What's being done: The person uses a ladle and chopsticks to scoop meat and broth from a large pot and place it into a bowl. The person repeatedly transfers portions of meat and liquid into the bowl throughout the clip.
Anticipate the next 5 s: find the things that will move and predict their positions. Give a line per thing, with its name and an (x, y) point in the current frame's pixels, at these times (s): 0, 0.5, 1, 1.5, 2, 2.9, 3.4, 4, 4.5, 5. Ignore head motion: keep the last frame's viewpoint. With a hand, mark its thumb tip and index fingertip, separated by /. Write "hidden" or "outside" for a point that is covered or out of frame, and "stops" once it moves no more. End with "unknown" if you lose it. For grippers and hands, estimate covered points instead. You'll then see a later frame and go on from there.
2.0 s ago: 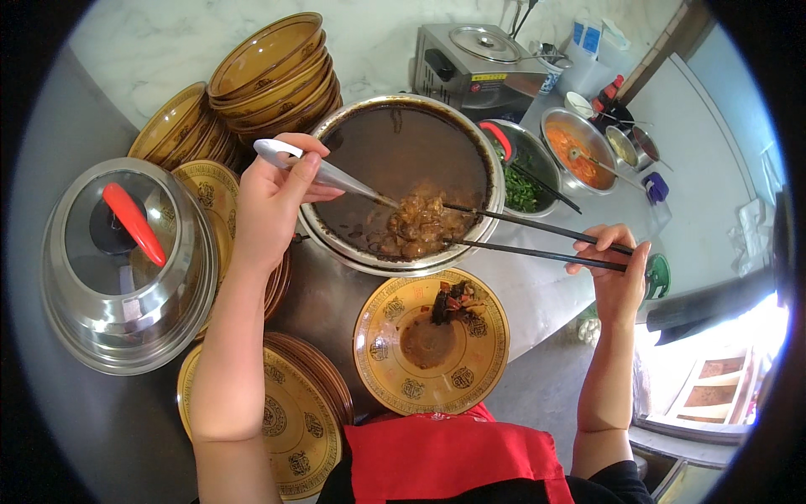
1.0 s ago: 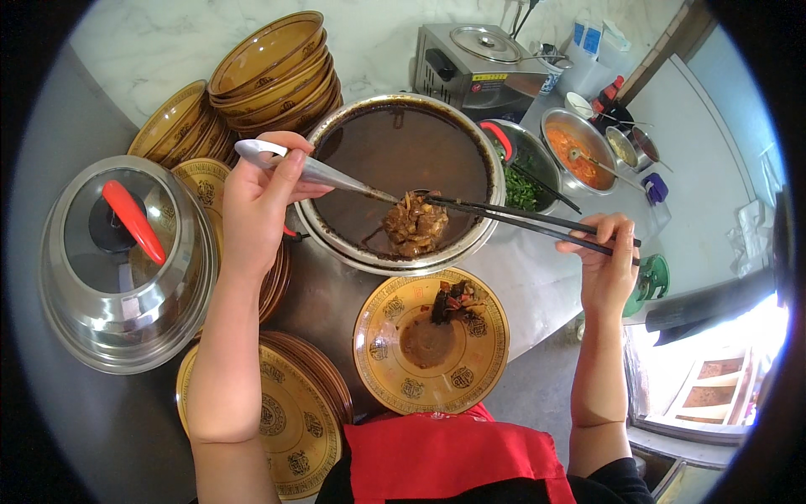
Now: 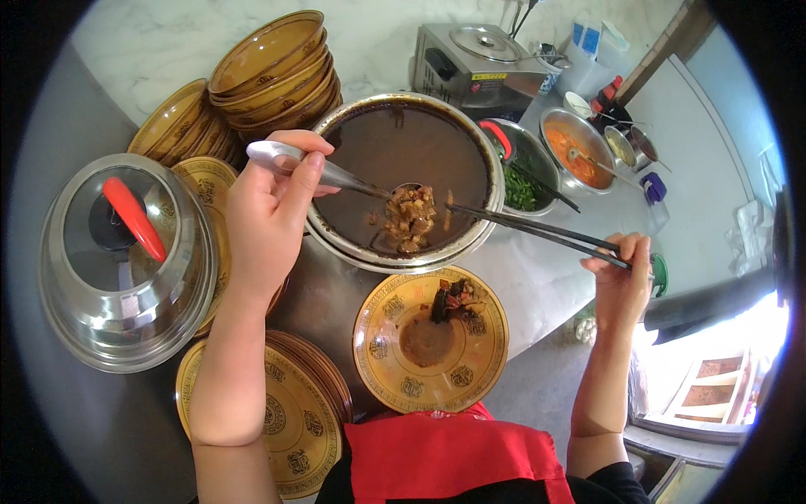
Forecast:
steel ladle: (351, 181) (359, 183) (368, 190) (353, 189) (345, 188) (366, 173) (373, 130) (395, 150) (395, 179) (365, 176)
pair of black chopsticks: (539, 229) (539, 295) (556, 262) (537, 232) (536, 233) (533, 221) (532, 222) (540, 222) (556, 220) (547, 229)
left hand: (316, 154)/(325, 149) (315, 154)/(327, 148) (337, 192)/(345, 183) (318, 188)/(326, 181) (304, 186)/(314, 174) (350, 192)/(356, 182) (374, 159)/(380, 153) (406, 151)/(409, 148) (374, 160)/(384, 163) (321, 143)/(335, 142)
right hand: (646, 239)/(624, 255) (616, 283)/(579, 298) (662, 267)/(621, 277) (621, 239)/(594, 253) (623, 236)/(600, 251) (644, 222)/(590, 230) (642, 225)/(588, 233) (648, 228)/(601, 235) (662, 234)/(621, 237) (658, 234)/(613, 242)

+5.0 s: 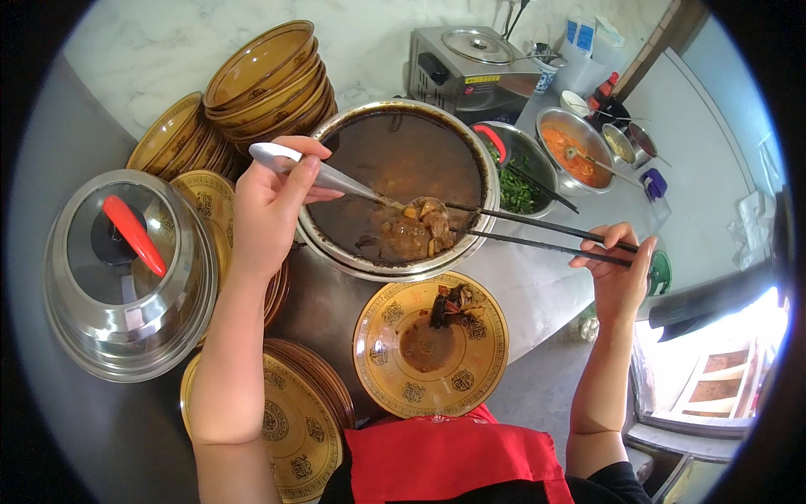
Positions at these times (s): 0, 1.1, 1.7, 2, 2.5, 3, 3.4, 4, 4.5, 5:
steel ladle: (355, 188) (346, 187) (338, 188) (338, 188) (340, 189) (337, 189) (339, 197) (350, 211) (352, 223) (362, 193)
pair of black chopsticks: (543, 233) (552, 239) (539, 239) (538, 229) (533, 240) (536, 224) (532, 217) (546, 237) (539, 294) (557, 275)
left hand: (311, 157)/(325, 155) (288, 151)/(300, 150) (276, 149)/(288, 148) unknown
right hand: (656, 234)/(610, 244) (667, 208)/(613, 235) (624, 199)/(596, 231) (630, 195)/(602, 221) (619, 202)/(594, 232) (629, 200)/(606, 221) (625, 205)/(600, 222) (646, 231)/(627, 249) (624, 276)/(590, 294) (665, 262)/(626, 280)

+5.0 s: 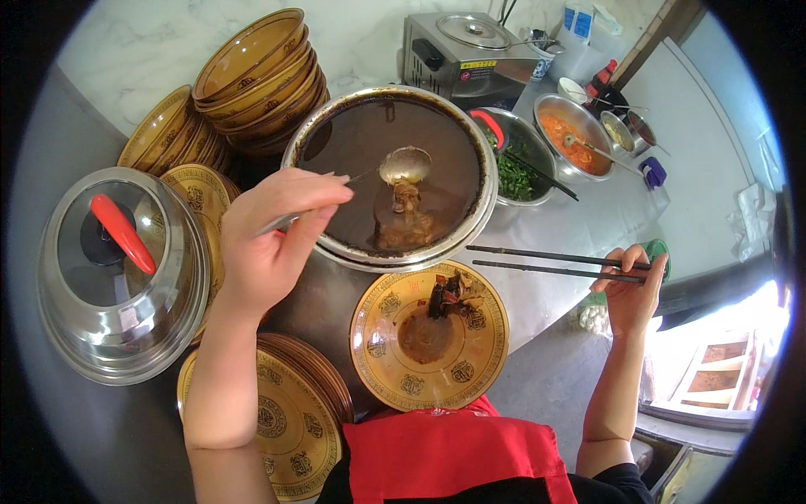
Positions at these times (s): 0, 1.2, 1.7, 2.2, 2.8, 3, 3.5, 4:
steel ladle: (353, 180) (387, 200) (321, 184) (318, 183) (325, 173) (327, 174) (325, 171) (328, 166)
pair of black chopsticks: (558, 263) (567, 258) (566, 260) (536, 251) (515, 227) (514, 242) (510, 229) (512, 223)
left hand: (334, 205)/(340, 194) (371, 195)/(377, 196) (319, 161)/(323, 162) (282, 142)/(293, 142) (296, 132)/(306, 132) (296, 131)/(306, 131) (298, 129)/(309, 129) (303, 124)/(312, 123)
right hand: (668, 252)/(628, 269) (676, 253)/(638, 268) (674, 253)/(637, 267) (654, 238)/(609, 254) (629, 225)/(582, 240) (611, 232)/(578, 252) (608, 223)/(577, 238) (607, 205)/(583, 230)

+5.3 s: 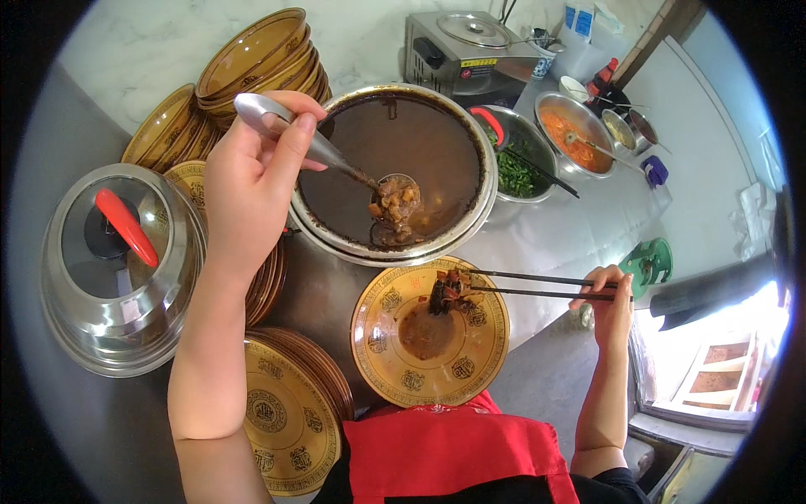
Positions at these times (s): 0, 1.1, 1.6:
pair of black chopsticks: (543, 286) (509, 221) (510, 237)
left hand: (309, 115)/(317, 107) (321, 134)/(326, 129) (297, 121)/(308, 111)
right hand: (635, 271)/(599, 288) (631, 238)/(572, 240) (590, 250)/(567, 259)

